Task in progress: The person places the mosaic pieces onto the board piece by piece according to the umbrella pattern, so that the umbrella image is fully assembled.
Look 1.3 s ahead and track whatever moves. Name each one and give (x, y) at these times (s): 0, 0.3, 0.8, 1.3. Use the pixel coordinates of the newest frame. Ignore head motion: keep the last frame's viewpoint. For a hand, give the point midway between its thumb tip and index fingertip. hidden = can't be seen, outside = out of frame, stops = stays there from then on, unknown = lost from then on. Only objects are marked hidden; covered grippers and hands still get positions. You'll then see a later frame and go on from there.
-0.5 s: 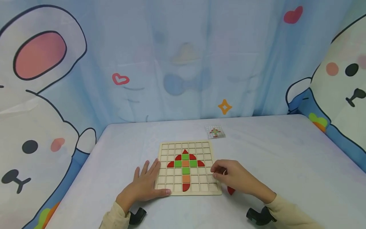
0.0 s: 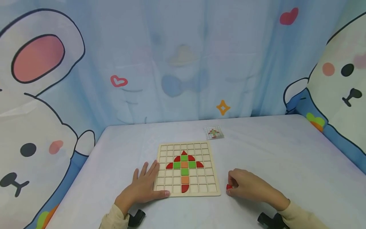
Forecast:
red quarter-circle mosaic piece: (229, 187) (227, 182) (199, 176) (176, 182)
right hand: (237, 187) (234, 180) (207, 172) (187, 178)

